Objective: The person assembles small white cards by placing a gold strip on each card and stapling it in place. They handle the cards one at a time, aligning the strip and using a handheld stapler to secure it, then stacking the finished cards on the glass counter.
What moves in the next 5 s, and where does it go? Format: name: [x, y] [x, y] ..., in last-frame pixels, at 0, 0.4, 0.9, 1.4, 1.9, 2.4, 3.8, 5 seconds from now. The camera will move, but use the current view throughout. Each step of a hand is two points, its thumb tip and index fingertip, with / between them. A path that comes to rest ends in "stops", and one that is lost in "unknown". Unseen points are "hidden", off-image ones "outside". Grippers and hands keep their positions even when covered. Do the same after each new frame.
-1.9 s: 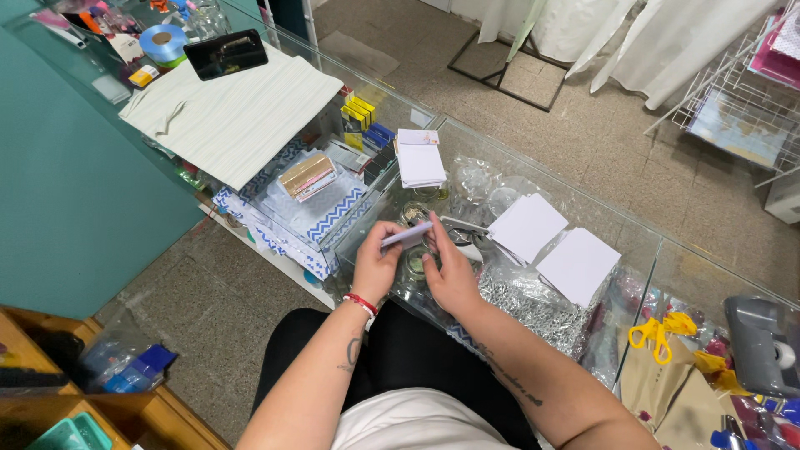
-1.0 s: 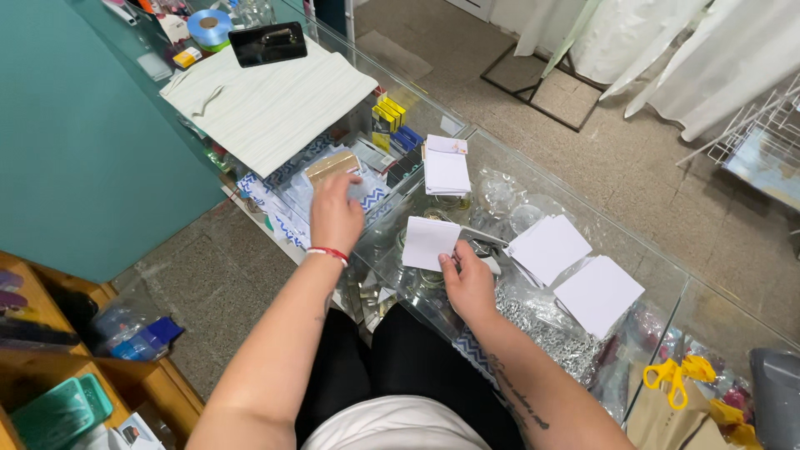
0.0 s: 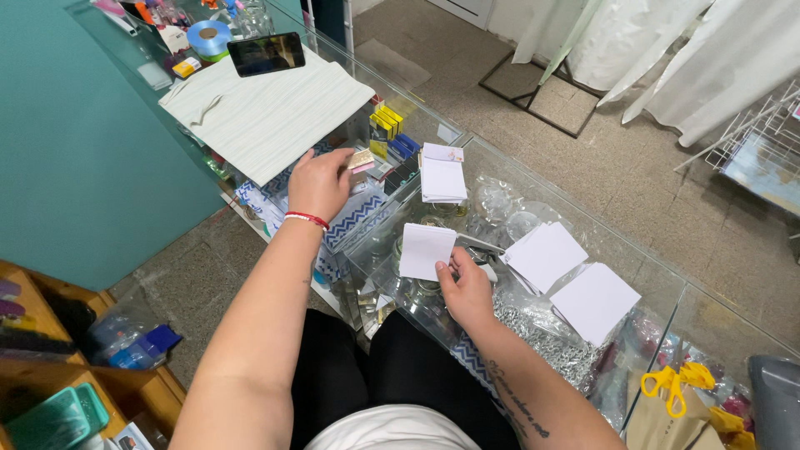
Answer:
small bunch of white cards: [428, 251] [429, 252] [426, 255] [426, 263] [425, 266] [424, 267] [429, 244] [447, 272]
gold strip: [360, 157] [388, 189] [384, 188] [424, 233] [425, 238] [429, 236] [404, 214] [419, 263]
pink strip: [364, 167] [392, 198] [386, 202] [378, 208] [369, 214] stops
left hand: [348, 173]/[352, 154] [377, 200]/[380, 183] [386, 204]/[388, 186] [416, 245]/[425, 227] [416, 250]/[422, 232] [427, 235]/[432, 235] [411, 223]/[413, 221] [429, 254]/[430, 254]
right hand: [443, 265]/[441, 260] [446, 265]/[442, 257] [445, 266]/[440, 259] [443, 268]/[437, 258] [441, 270]/[434, 258] [442, 269]/[435, 255] [449, 268]/[455, 239] [429, 301]/[450, 241]

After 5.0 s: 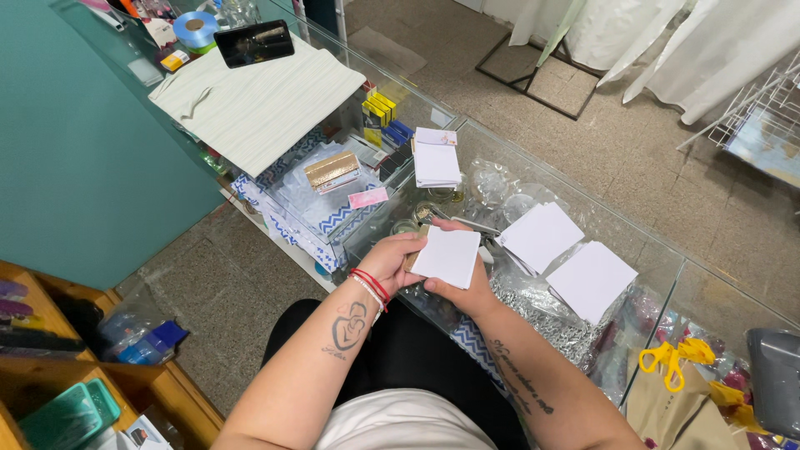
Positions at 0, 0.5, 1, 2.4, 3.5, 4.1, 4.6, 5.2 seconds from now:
small bunch of white cards: [445, 255] [453, 238] [428, 214] [383, 189] [397, 196] [395, 200] [382, 187] [392, 191]
gold strip: [416, 247] [419, 236] [437, 246] [408, 208] [422, 220] [424, 223] [402, 209] [409, 216]
black and silver stapler: [472, 228] [472, 228] [472, 228] [430, 234] stops
left hand: [427, 238]/[428, 238] [426, 230]/[427, 227] [430, 248]/[429, 233] [400, 217]/[400, 213] [412, 228]/[412, 219] [412, 233]/[410, 224] [392, 218]/[388, 215] [404, 221]/[400, 218]
right hand: [427, 284]/[447, 223] [410, 256]/[450, 233] [451, 241]/[449, 235] [432, 250]/[453, 234] [441, 259]/[452, 251] [449, 257]/[453, 250] [428, 259]/[452, 231] [425, 264]/[452, 230]

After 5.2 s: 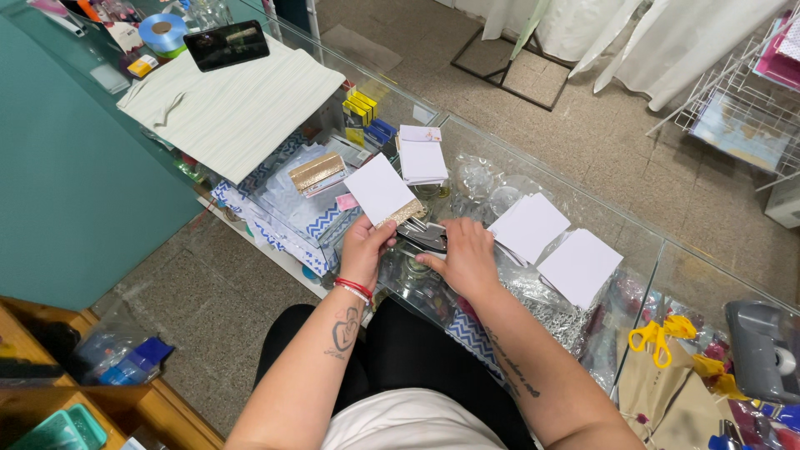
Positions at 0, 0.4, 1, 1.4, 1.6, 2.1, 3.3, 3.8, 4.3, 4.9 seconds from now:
small bunch of white cards: [381, 191] [387, 193] [409, 195] [413, 200] [414, 202] [411, 239] [420, 155] [428, 155] stops
gold strip: [401, 215] [402, 220] [405, 227] [403, 231] [404, 232] [382, 222] [420, 131] stops
black and silver stapler: [424, 238] [425, 240] [426, 244] [428, 244] [430, 244] [447, 238] stops
loose pile of white cards: [530, 226] [530, 226] [530, 226] [530, 226] [530, 226] [530, 226] [530, 226] [540, 212] [528, 225] [532, 229]
left hand: [395, 220]/[390, 217] [400, 225]/[395, 219] [401, 230]/[400, 222] [399, 230]/[401, 223] [400, 231]/[403, 223] [384, 220]/[390, 217] [397, 226]/[390, 205] [416, 238]/[420, 232] [438, 257]/[445, 254] [437, 260]/[443, 256]
right hand: [417, 262]/[442, 226] [417, 262]/[442, 228] [420, 261]/[442, 230] [422, 261]/[442, 230] [422, 260]/[442, 229] [437, 251]/[450, 215] [426, 166]/[428, 153] [495, 226]/[502, 206] [521, 254]/[526, 235] [520, 267]/[539, 227]

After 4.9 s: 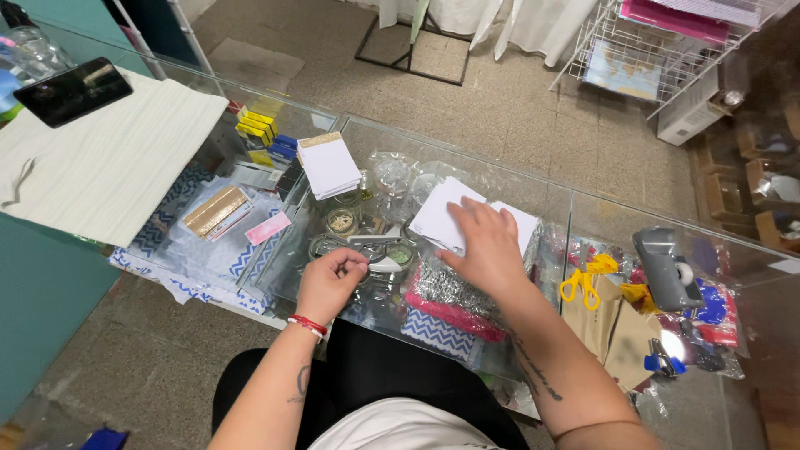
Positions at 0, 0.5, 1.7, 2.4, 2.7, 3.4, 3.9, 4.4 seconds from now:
loose pile of white cards: [444, 214] [453, 211] [473, 247] [459, 249] [472, 252] [472, 252] [464, 252] [466, 250]
neat pile of white cards: [518, 228] [490, 232] [547, 245] stops
small bunch of white cards: hidden hidden hidden [441, 252] [398, 264] [388, 277] [367, 269] [368, 267]
left hand: [361, 269]/[366, 264] [433, 222]/[426, 205] [479, 288]/[446, 246] [442, 278]/[428, 239] [391, 270]/[391, 261] [383, 283]/[375, 275] [368, 272]/[360, 256] [368, 272]/[356, 255]
right hand: [440, 255]/[449, 211] [465, 260]/[486, 208] [486, 245]/[486, 212] [458, 247]/[450, 239] [415, 276]/[426, 228] [397, 303]/[412, 246] [465, 247]/[461, 213] [480, 257]/[478, 208]

